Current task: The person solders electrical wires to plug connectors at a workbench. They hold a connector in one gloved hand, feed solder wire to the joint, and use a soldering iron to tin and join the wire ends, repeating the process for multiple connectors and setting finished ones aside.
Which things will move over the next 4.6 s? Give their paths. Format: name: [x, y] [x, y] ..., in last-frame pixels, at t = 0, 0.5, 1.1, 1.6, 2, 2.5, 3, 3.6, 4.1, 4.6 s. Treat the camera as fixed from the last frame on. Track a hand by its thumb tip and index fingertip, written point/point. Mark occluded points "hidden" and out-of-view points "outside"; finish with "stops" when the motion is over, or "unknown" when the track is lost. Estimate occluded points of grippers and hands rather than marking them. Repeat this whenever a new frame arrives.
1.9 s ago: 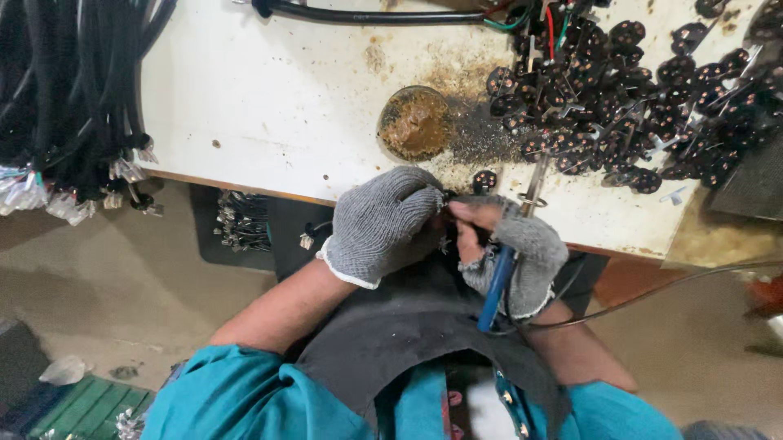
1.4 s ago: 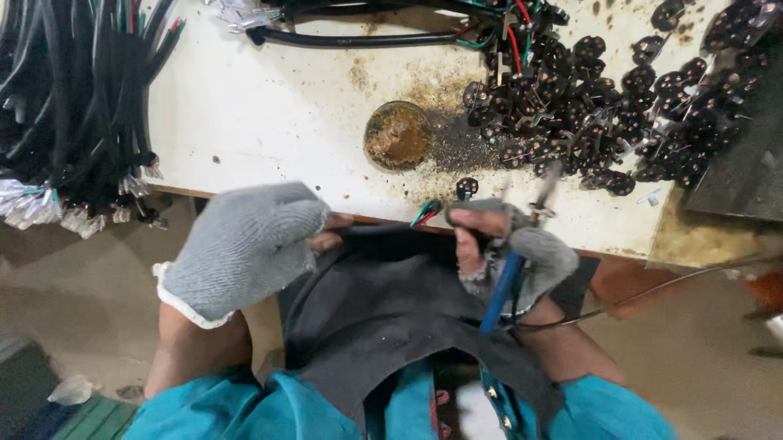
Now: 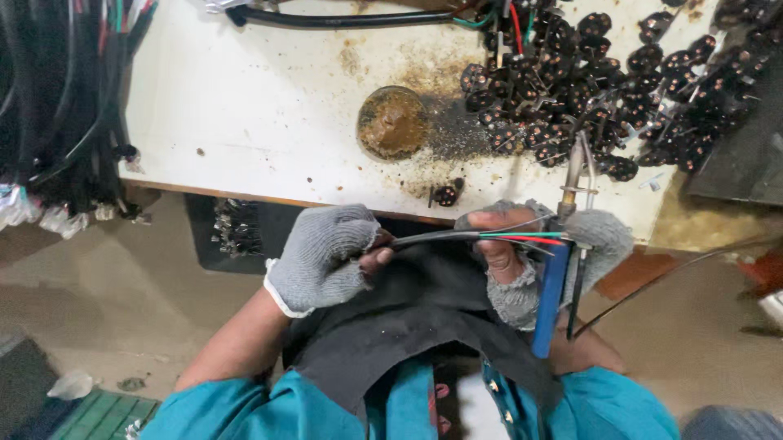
blue-handled soldering iron: [560, 244] [515, 250] [539, 286] [535, 276] [536, 248] [520, 247] [492, 223] [505, 258] [493, 270] [480, 273]
black cable with colored wires: [410, 240] [429, 253] [424, 241] [419, 240] [427, 241] [412, 243] [330, 164] [420, 209] stops
left hand: [367, 255]/[367, 248] [433, 265]/[430, 229] [426, 259]/[436, 232] [435, 254]/[432, 235] [437, 251]/[434, 235] [428, 253]/[415, 238] [359, 160]/[348, 166] [427, 226]/[407, 210] [428, 217]/[409, 208] [430, 223]/[416, 205]
right hand: [475, 243]/[484, 226] [451, 259]/[458, 247] [465, 241]/[474, 253] [459, 245]/[465, 234] [448, 248]/[441, 234] [453, 243]/[463, 239] [461, 210]/[460, 204] [473, 268]/[490, 228] [469, 264]/[474, 245] [457, 248]/[472, 271]

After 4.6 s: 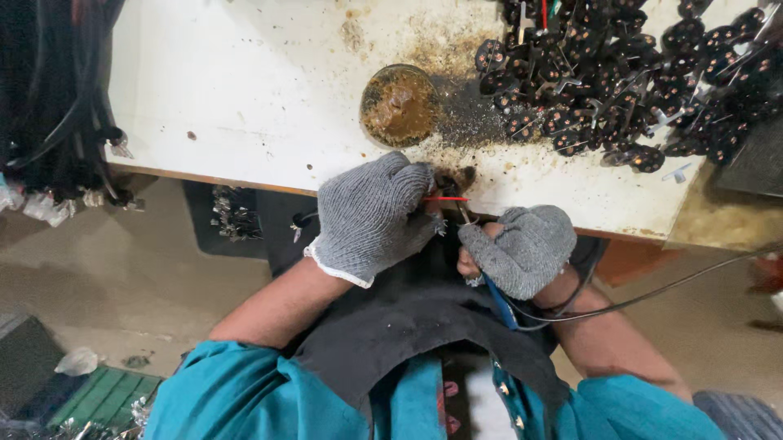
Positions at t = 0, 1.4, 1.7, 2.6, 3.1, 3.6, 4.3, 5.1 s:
blue-handled soldering iron: [485, 263] [515, 259] [526, 217] [533, 229] [536, 231] [533, 235] [548, 219] [483, 220]
black cable with colored wires: [428, 199] [428, 198] [428, 196] [433, 215] [433, 223] [418, 222] [325, 142] [418, 208]
round black connector: [447, 186] [447, 186] [447, 186] [459, 185] [450, 176] [433, 173] [328, 79] [436, 195]
left hand: [435, 212]/[421, 193] [433, 212]/[422, 187] [434, 208]/[420, 189] [439, 222]/[436, 209] [437, 236]/[438, 214] [442, 237]/[423, 225] [361, 142]/[344, 147] [423, 230]/[415, 207]
right hand: [462, 237]/[477, 261] [497, 232]/[506, 229] [484, 204]/[509, 183] [460, 228]/[470, 216] [466, 228]/[476, 223] [458, 227]/[469, 227] [480, 200]/[500, 195] [465, 198]/[475, 174]

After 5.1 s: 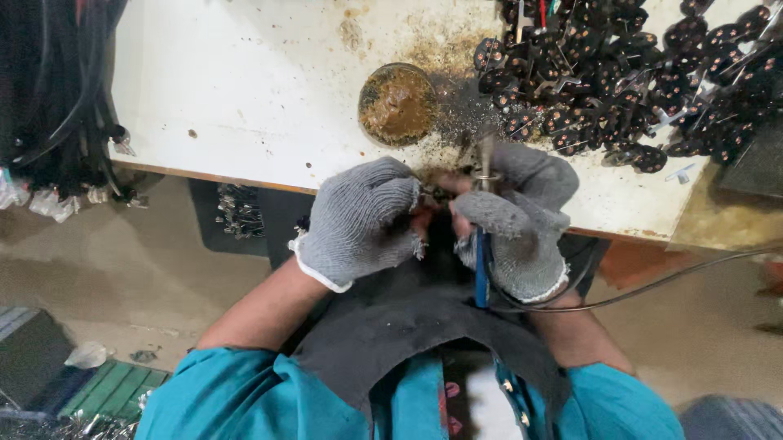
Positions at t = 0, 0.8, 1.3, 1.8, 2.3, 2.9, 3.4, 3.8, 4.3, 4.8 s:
blue-handled soldering iron: [483, 220] [498, 218] [496, 269] [483, 265] [502, 270] [489, 267] [490, 269] [592, 212] [549, 220] [515, 192]
black cable with colored wires: [418, 208] [428, 197] stops
round black connector: hidden hidden hidden hidden hidden hidden hidden hidden [496, 189] [483, 159]
left hand: [423, 230]/[415, 207] [430, 204]/[417, 198] [435, 199]/[425, 194] [433, 203]/[427, 194] [436, 201]/[429, 192] [436, 201]/[432, 189] [435, 202]/[431, 190] [439, 207]/[432, 192] [436, 208]/[431, 192] [433, 210]/[429, 191]
right hand: [466, 198]/[476, 174] [452, 200]/[459, 177] [470, 255]/[485, 256] [461, 256]/[469, 262] [473, 262]/[476, 245] [467, 249]/[482, 272] [471, 251]/[482, 259] [527, 194]/[534, 195] [502, 190]/[501, 179] [486, 184]/[484, 163]

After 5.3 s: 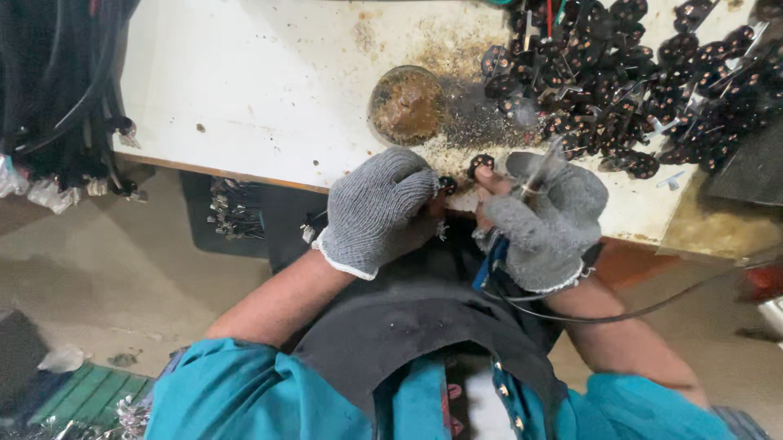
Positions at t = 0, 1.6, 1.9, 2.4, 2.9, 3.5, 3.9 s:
blue-handled soldering iron: [514, 218] [519, 227] [504, 214] [514, 218] [531, 233] [526, 231] [551, 244]
black cable with colored wires: [436, 196] hidden hidden outside outside hidden hidden
black cable with colored wires: hidden hidden hidden hidden [37, 143] [439, 229] [435, 234]
left hand: [436, 204]/[431, 190] [407, 72]/[434, 23] [436, 251]/[455, 234] [74, 76]/[34, 57] [181, 201]/[179, 161] [433, 261]/[436, 209] [421, 246]/[442, 234]
right hand: [483, 199]/[478, 189] [492, 182]/[501, 183] [481, 191]/[481, 190] [475, 188]/[481, 164] [474, 203]/[490, 175] [457, 229]/[462, 225] [463, 239]/[478, 228]

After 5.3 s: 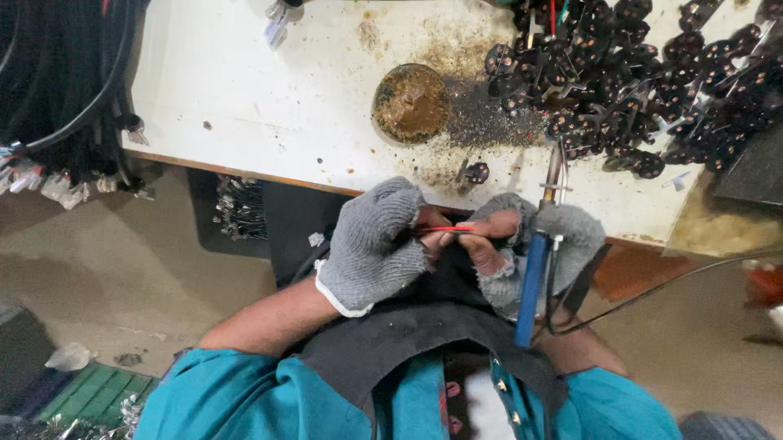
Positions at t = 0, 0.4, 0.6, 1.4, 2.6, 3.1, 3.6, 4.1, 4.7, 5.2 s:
blue-handled soldering iron: [541, 238] [551, 218] [553, 212] [517, 258] [491, 267] [516, 268] [494, 268] [497, 268] [538, 233] [530, 251]
black cable with colored wires: [422, 231] [336, 153] [334, 151] [430, 203] [441, 201] stops
round black connector: [476, 172] [478, 176] [477, 177] [458, 185] stops
left hand: [445, 241]/[432, 225] [378, 151]/[361, 153] [370, 145]/[354, 148] [443, 213]/[429, 193] [448, 199]/[432, 197] [450, 201]/[436, 194] stops
right hand: [464, 231]/[470, 226] [492, 189]/[501, 185] [490, 192]/[498, 178] [489, 271]/[501, 230] [471, 251]/[487, 267] [489, 254]/[491, 238] [474, 263]/[481, 265] [471, 261]/[477, 247] [483, 223]/[484, 208] [484, 232]/[482, 216]

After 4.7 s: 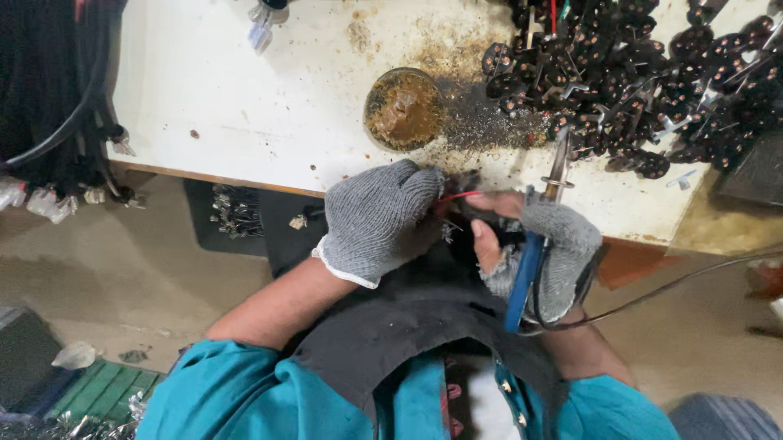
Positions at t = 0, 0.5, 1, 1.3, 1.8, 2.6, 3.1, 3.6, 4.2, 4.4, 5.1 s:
blue-handled soldering iron: [538, 232] [530, 249] [530, 252] [540, 249] [545, 230] [544, 229] [554, 255] [551, 227] [527, 246] [544, 251] [505, 218]
black cable with colored wires: [440, 200] [439, 201] [434, 210] [436, 218] [431, 226] [428, 220] [367, 218] [330, 144] [392, 234] [414, 234] [425, 203]
round black connector: [455, 186] [455, 186] [459, 189] [458, 193] [451, 196] [456, 182] [374, 164] [331, 83] [436, 205] [465, 216] [444, 187]
left hand: [446, 202]/[432, 194] [445, 201]/[432, 191] [443, 224]/[442, 183] [440, 231]/[445, 218] [441, 240]/[438, 219] [447, 236]/[444, 223] [396, 207]/[380, 209] [364, 146]/[350, 145] [411, 262]/[397, 250] [445, 264]/[437, 252] [427, 220]/[420, 196]
right hand: [482, 222]/[483, 206] [483, 230]/[481, 214] [460, 236]/[464, 226] [467, 239]/[475, 229] [469, 230]/[472, 222] [468, 231]/[476, 224] [474, 237]/[476, 222] [486, 198]/[521, 202] [453, 226]/[474, 195] [458, 227]/[477, 207] [454, 210]/[474, 202]

